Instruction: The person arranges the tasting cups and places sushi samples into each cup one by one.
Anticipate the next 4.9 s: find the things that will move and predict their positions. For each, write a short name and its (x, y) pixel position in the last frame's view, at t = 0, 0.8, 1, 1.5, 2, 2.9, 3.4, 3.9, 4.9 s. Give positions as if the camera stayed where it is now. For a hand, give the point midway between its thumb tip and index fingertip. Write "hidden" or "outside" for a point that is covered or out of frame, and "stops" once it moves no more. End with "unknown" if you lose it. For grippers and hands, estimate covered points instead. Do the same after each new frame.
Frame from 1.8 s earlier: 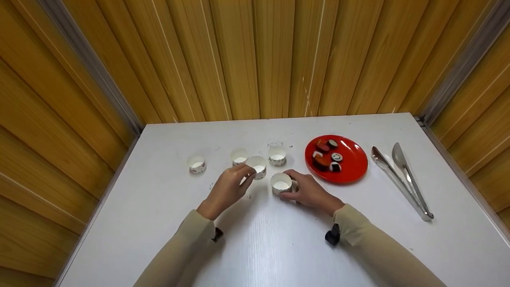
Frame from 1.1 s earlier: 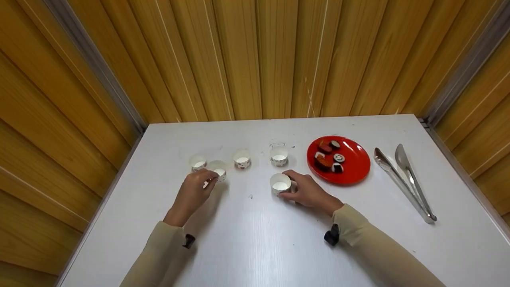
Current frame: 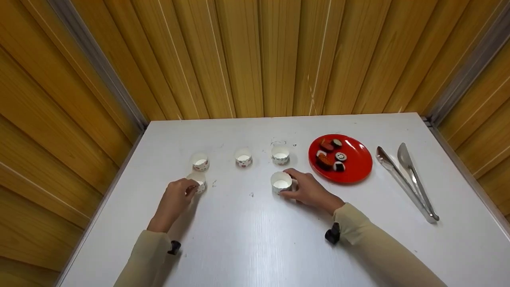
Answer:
left hand: (202, 192) (200, 193) (200, 193) (201, 188) (212, 179) (244, 173) (263, 176) (278, 181) (287, 189)

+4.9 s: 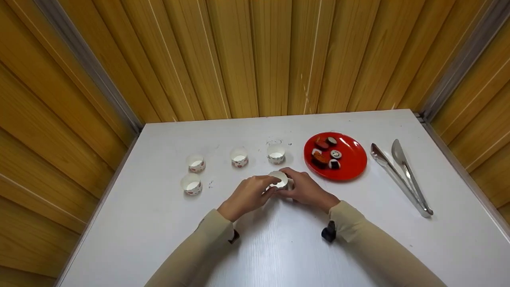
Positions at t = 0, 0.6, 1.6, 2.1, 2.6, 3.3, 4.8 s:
white patterned paper cup: (278, 180) (278, 180) (278, 180) (278, 180) (274, 172) (244, 166) (235, 183)
left hand: (283, 188) (283, 192) (282, 193) (282, 192) (277, 183) (249, 176) (238, 194)

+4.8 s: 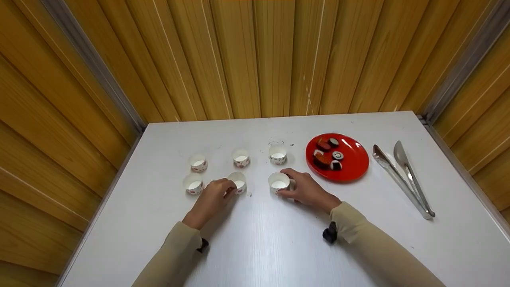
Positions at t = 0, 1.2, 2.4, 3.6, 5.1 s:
left hand: (240, 194) (241, 187) (219, 173) (197, 180) (196, 184)
right hand: (281, 187) (282, 184) (282, 180) (333, 159) (399, 163)

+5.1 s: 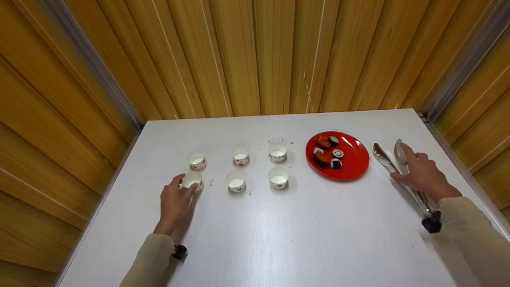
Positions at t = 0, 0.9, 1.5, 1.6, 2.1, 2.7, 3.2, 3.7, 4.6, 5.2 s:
metal serving tongs: (406, 177) (407, 177) (407, 177) (408, 177) (410, 162) (389, 142) (368, 141) (362, 142) stops
right hand: (400, 161) (401, 168) (401, 167) (402, 166) (407, 159) (389, 149) (371, 147) (365, 149) stops

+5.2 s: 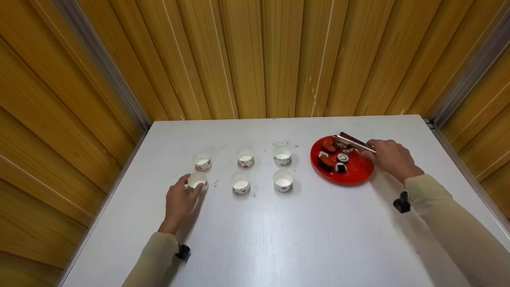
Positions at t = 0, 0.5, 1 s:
metal serving tongs: (367, 147) (367, 142) (359, 134)
dark sushi roll with pale top: (339, 143) (338, 138) (326, 131)
right hand: (369, 155) (371, 149) (362, 139)

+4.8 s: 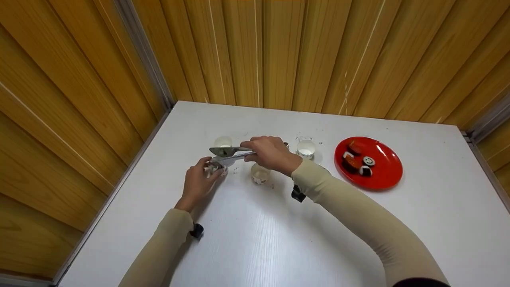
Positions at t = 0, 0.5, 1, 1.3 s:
metal serving tongs: (245, 151) (248, 149) (265, 144) (281, 140)
right hand: (248, 159) (252, 157) (267, 151) (283, 147)

